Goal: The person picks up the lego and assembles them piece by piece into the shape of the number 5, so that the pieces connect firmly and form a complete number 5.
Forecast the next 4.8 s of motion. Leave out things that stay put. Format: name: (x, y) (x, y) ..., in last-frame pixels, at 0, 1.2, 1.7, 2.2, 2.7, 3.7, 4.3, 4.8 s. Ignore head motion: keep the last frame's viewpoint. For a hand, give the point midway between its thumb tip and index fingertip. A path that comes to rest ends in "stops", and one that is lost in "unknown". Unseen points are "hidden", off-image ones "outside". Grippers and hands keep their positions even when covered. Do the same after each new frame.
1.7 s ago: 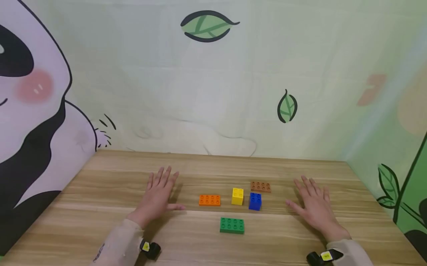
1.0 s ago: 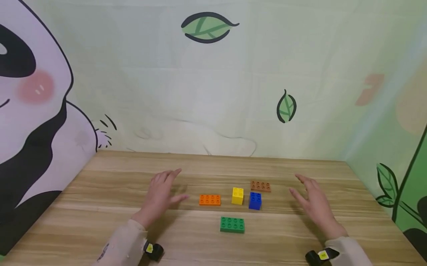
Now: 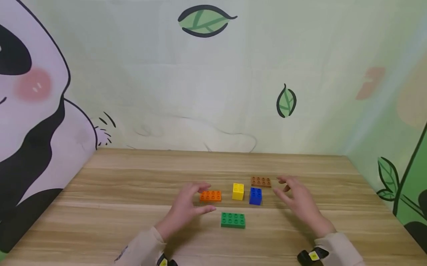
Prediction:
blue square lego brick: (256, 196) (256, 196) (256, 196) (256, 196) (257, 197) (257, 194) (249, 201) (244, 208)
left hand: (211, 192) (223, 211) stops
right hand: (269, 180) (253, 189) (252, 190) (253, 190) (254, 190) (254, 189) (247, 196) (241, 201)

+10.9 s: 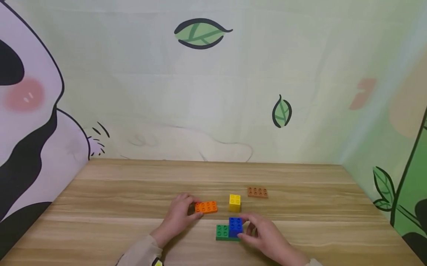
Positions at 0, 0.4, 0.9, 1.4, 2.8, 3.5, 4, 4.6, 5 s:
orange flat lego plate: (206, 207) (207, 204) (217, 207) (225, 216) (229, 221) stops
left hand: (201, 202) (201, 199) (211, 202) (219, 210) (223, 214) stops

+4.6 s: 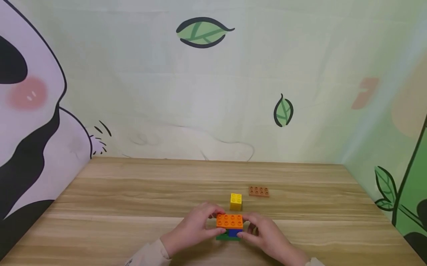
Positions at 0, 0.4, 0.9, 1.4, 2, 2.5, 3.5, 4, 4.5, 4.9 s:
right hand: (232, 219) (232, 219) (232, 220) (232, 220) (233, 219) (241, 208) (232, 194) (232, 195) (234, 188) (234, 188)

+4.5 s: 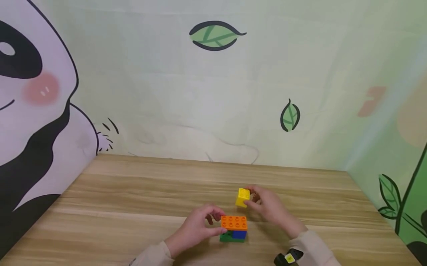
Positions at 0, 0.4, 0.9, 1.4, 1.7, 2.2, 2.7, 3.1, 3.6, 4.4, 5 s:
yellow square lego brick: (243, 197) (242, 196) (239, 205) (233, 213) (230, 216) stops
right hand: (239, 190) (239, 190) (236, 198) (229, 205) (228, 208) stops

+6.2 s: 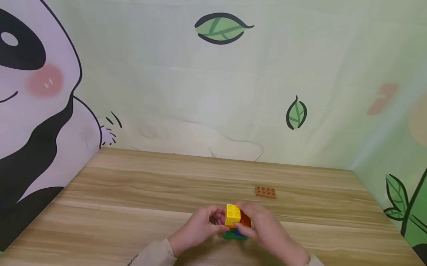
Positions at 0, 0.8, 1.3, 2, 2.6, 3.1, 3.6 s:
left hand: (225, 215) (226, 215) (227, 215) (228, 213) (228, 208) stops
right hand: (230, 208) (228, 208) (226, 208) (236, 201) (252, 192) (263, 185) (261, 183)

